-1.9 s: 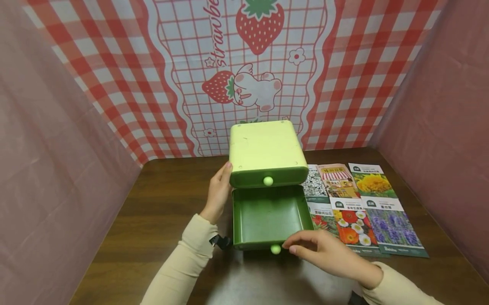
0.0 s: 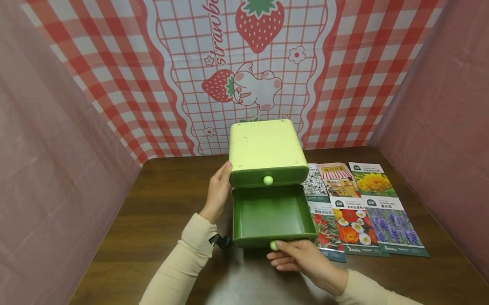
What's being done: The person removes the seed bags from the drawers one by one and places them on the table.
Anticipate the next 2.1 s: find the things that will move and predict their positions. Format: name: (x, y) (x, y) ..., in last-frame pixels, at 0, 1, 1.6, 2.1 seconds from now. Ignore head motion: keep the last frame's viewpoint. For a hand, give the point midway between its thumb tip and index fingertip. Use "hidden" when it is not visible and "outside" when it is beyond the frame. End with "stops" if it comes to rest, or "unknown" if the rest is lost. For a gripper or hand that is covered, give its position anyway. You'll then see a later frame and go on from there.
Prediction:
dark green drawer with round knob: (272, 217) (270, 206) (269, 197) (268, 193)
right hand: (277, 244) (273, 218) (271, 202) (270, 196)

